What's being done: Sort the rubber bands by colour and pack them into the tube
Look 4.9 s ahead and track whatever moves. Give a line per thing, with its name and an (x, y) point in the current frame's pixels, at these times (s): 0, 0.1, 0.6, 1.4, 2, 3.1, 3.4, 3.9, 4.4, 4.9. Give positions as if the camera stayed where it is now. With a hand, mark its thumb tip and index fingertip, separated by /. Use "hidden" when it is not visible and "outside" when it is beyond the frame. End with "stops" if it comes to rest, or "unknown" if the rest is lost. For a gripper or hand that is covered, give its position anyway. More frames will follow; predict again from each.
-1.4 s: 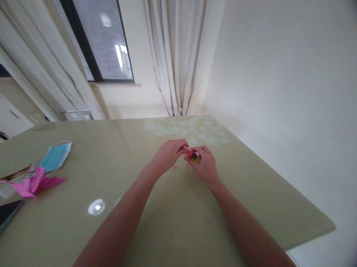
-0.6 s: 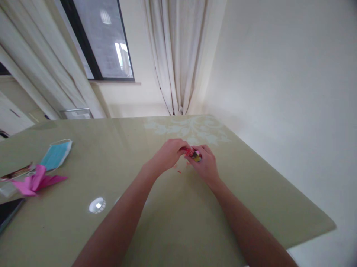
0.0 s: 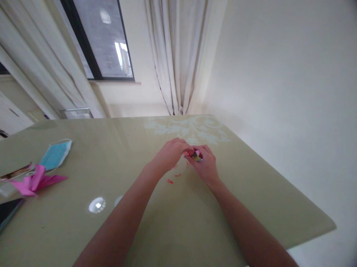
small tube with colourful label: (196, 156) (196, 154) (196, 154) (200, 148) (199, 149) (199, 152) (198, 153) (198, 152) (198, 148) (199, 148)
left hand: (187, 152)/(192, 155) (188, 153)/(193, 156) (188, 148)/(191, 152) (185, 153)/(190, 147) (182, 154)/(184, 155) (189, 149)/(195, 154) (191, 145)/(193, 149) (193, 148)/(197, 148) (191, 162)/(193, 154) (184, 159)/(189, 156)
right hand: (186, 154)/(190, 149) (187, 153)/(191, 148) (187, 153)/(190, 148) (196, 146)/(201, 142) (195, 147)/(199, 143) (189, 151)/(193, 146) (188, 152)/(192, 146) (192, 149)/(194, 144) (194, 148)/(198, 143) (194, 147)/(198, 143)

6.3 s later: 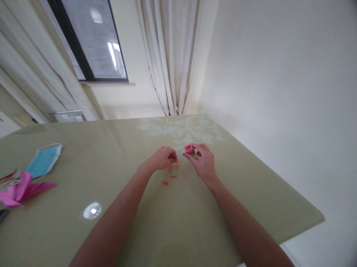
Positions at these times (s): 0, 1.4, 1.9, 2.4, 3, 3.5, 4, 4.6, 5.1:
left hand: (171, 160)/(175, 162) (184, 150)/(186, 151) (185, 146)/(184, 148) (183, 147)/(190, 151) (184, 147)/(184, 150) (184, 152)/(188, 155) (188, 150)/(189, 154) (177, 161)/(173, 158) (170, 170)/(174, 169)

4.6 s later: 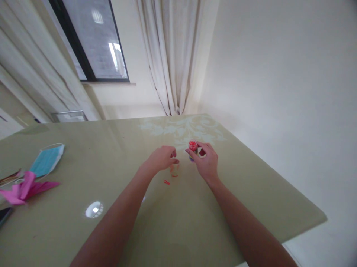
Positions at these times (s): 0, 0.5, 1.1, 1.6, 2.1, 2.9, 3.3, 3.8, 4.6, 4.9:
small tube with colourful label: (193, 149) (193, 149) (193, 150) (192, 150) (192, 150) (191, 150) (191, 149) (187, 153) (175, 168) (172, 173)
red rubber band: (166, 182) (166, 182) (166, 182) (166, 182) (166, 182) (166, 182) (169, 174) (167, 181) (163, 168) hidden
left hand: (178, 161)/(175, 158) (171, 170)/(175, 168) (178, 166)/(178, 166) (174, 165)/(175, 167) (172, 168)/(175, 169) (172, 180)/(174, 178) (168, 176)/(169, 176) (169, 183)/(171, 183) (161, 169)/(164, 170) (164, 173)/(167, 172)
right hand: (189, 148)/(193, 143) (188, 148)/(192, 144) (188, 148)/(192, 144) (187, 149)/(192, 144) (187, 149)/(191, 145) (187, 149)/(191, 145) (186, 149)/(190, 145) (182, 153)/(187, 147) (172, 171)/(170, 162) (168, 175)/(166, 166)

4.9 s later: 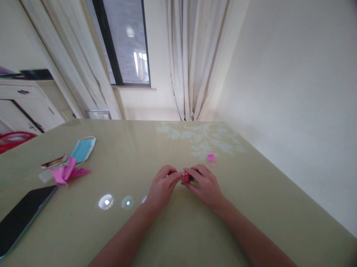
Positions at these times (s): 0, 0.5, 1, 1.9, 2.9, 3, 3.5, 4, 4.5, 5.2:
small tube with colourful label: (189, 178) (194, 176) (191, 175) (187, 174) (186, 176) (186, 176) (185, 175) (180, 171) (179, 170) (178, 167)
pink tube cap: (211, 158) (211, 158) (211, 158) (211, 158) (211, 158) (211, 158) (211, 158) (211, 158) (204, 158) (193, 167)
left hand: (182, 176)/(184, 176) (183, 177)/(189, 172) (183, 180)/(187, 173) (184, 177)/(183, 169) (187, 180)/(186, 173) (186, 181)/(185, 174) (186, 181)/(186, 178) (187, 180)/(182, 167) (184, 176)/(182, 166) (175, 171)/(179, 160)
right hand: (184, 180)/(183, 170) (185, 177)/(186, 167) (184, 177)/(186, 168) (185, 177)/(185, 168) (185, 179)/(183, 170) (184, 178)/(183, 169) (184, 179)/(182, 170) (193, 166)/(195, 158) (203, 159)/(202, 156) (193, 170)/(191, 162)

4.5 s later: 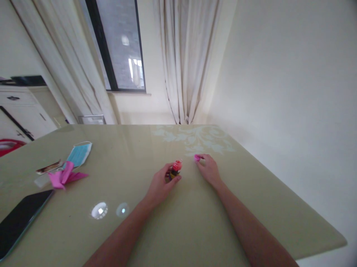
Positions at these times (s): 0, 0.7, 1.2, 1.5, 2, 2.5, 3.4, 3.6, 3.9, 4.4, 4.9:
small tube with colourful label: (174, 171) (173, 167) (174, 170) (173, 168) (176, 170) (175, 170) (178, 171) (204, 157) (214, 152) stops
pink tube cap: (197, 158) (187, 166) (186, 169) (187, 167) (188, 170) (186, 168) (188, 163) (208, 151) (216, 144) stops
left hand: (179, 176)/(177, 166) (170, 171)/(174, 161) (170, 172)/(176, 163) (170, 172)/(175, 162) (171, 173)/(176, 164) (172, 173)/(176, 163) (180, 177)/(176, 164) (177, 176)/(173, 162) (176, 177)/(174, 165) (175, 177)/(174, 174) (177, 187)/(181, 184)
right hand: (196, 160)/(196, 157) (186, 169)/(185, 161) (185, 168)/(185, 166) (184, 170)/(185, 164) (187, 167)/(185, 170) (190, 165)/(186, 164) (180, 169)/(181, 165) (200, 156)/(202, 156) (211, 153)/(213, 151) (208, 152)/(216, 146) (166, 192)/(163, 178)

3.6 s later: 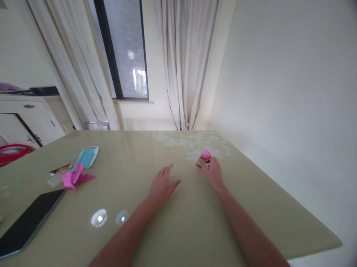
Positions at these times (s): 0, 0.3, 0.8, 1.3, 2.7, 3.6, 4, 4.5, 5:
small tube with colourful label: (202, 160) (212, 157) (213, 153) (212, 154) (212, 154) (212, 154) (213, 154) (173, 174) (172, 173)
pink tube cap: (206, 154) (214, 148) (215, 147) (215, 146) (215, 146) (215, 146) (214, 147) (174, 165) (182, 169)
left hand: (178, 179)/(174, 165) (176, 180)/(174, 168) (176, 179)/(175, 177) (177, 190)/(181, 188) (176, 189)/(180, 188) (179, 186)/(176, 193) (179, 185)/(175, 192) (176, 173)/(173, 167) (175, 176)/(176, 168)
right hand: (200, 159)/(202, 160) (210, 157)/(212, 155) (207, 156)/(215, 151) (167, 193)/(165, 181) (167, 192)/(164, 180) (203, 155)/(207, 156) (207, 158)/(212, 153) (173, 181)/(173, 171) (179, 171)/(181, 170)

